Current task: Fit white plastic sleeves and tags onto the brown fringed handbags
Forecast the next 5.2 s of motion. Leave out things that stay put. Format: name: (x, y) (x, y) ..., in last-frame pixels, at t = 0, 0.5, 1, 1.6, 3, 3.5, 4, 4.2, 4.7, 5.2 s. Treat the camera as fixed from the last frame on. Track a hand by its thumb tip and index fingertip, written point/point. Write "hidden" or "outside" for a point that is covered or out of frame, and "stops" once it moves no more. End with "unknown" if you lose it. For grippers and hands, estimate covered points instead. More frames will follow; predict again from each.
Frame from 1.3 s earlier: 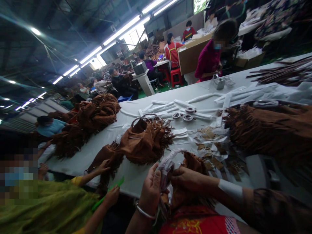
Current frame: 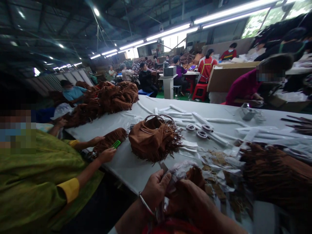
brown fringed handbag: (185, 189) (186, 199) (182, 194) (186, 192) (196, 188) (213, 192) (222, 199) (217, 200) (206, 203) (204, 207)
left hand: (173, 174)/(175, 178) (178, 186)/(182, 188) (187, 229)/(179, 229) (187, 225)/(181, 230) (181, 171)/(180, 173) (202, 177)/(196, 176) (215, 189)/(206, 185) (209, 187)/(203, 190) (197, 192)/(198, 195) (196, 194)/(200, 198)
right hand: (181, 198)/(176, 188) (179, 186)/(180, 193) (183, 216)/(187, 217) (185, 210)/(189, 220) unknown

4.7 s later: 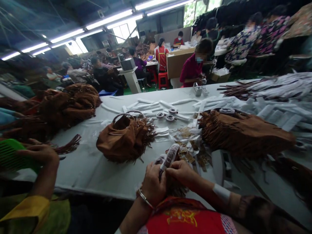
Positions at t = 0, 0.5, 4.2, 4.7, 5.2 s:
brown fringed handbag: (124, 138) (124, 138) (122, 138) (121, 140) (109, 163)
left hand: (164, 172)/(166, 174) (164, 174)/(168, 175) (126, 124)/(127, 126) (119, 121)/(119, 120) (90, 121)/(101, 131)

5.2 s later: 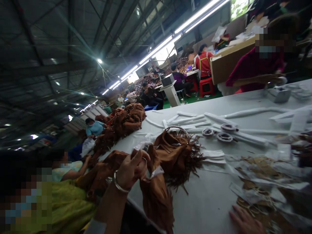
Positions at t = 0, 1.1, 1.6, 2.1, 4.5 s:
brown fringed handbag: (154, 192) outside outside outside outside
right hand: (238, 224)/(229, 212) outside (211, 228)/(214, 232) outside (296, 215)/(286, 204)

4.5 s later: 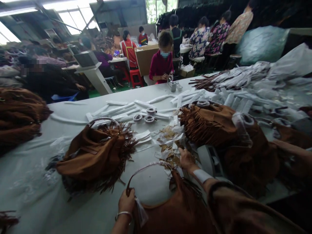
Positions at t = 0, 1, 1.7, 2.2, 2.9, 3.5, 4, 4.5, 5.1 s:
brown fringed handbag: (173, 211) (172, 208) (175, 202) (175, 202) (175, 202) (169, 223) (163, 229) (159, 227) (155, 228)
left hand: (132, 189)/(133, 191) (131, 195)/(132, 199) (149, 176)/(148, 171) (172, 151)/(174, 151) (170, 150)/(168, 140) (134, 229)/(137, 218) (118, 214)/(122, 213) (127, 192)/(128, 198) (117, 198)/(115, 200)

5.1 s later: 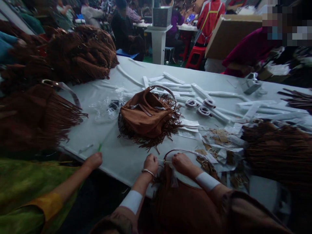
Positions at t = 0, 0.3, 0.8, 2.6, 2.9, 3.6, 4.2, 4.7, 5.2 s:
brown fringed handbag: (185, 205) (185, 205) (185, 205) (185, 205) (185, 205) (187, 200) (208, 221) outside outside
small brown tag with string: hidden hidden (170, 175) (164, 171) (168, 169) (160, 172) hidden hidden hidden
left hand: (158, 160)/(157, 160) (158, 162)/(157, 164) (167, 169)/(166, 172) (162, 165)/(161, 168) (162, 168)/(162, 170) (156, 170)/(155, 175) (197, 179)/(196, 156) (192, 191)/(195, 185) outside
right hand: (175, 164)/(174, 166) (171, 168)/(170, 167) (172, 178)/(170, 171) (167, 172)/(170, 174) (173, 162)/(170, 165) (191, 155)/(189, 144) (204, 168)/(199, 166) (255, 201)/(247, 183) outside/(267, 216)

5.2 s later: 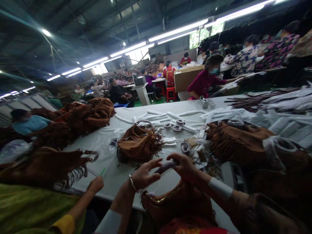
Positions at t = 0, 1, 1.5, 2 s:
brown fringed handbag: (178, 205) (188, 186) (182, 179) (176, 173)
coiled strap in white plastic: (185, 148) (185, 148) (184, 149) (167, 172)
right hand: (174, 167)/(167, 161) (177, 162)/(173, 161) (184, 146)/(186, 147) (171, 157)/(165, 151)

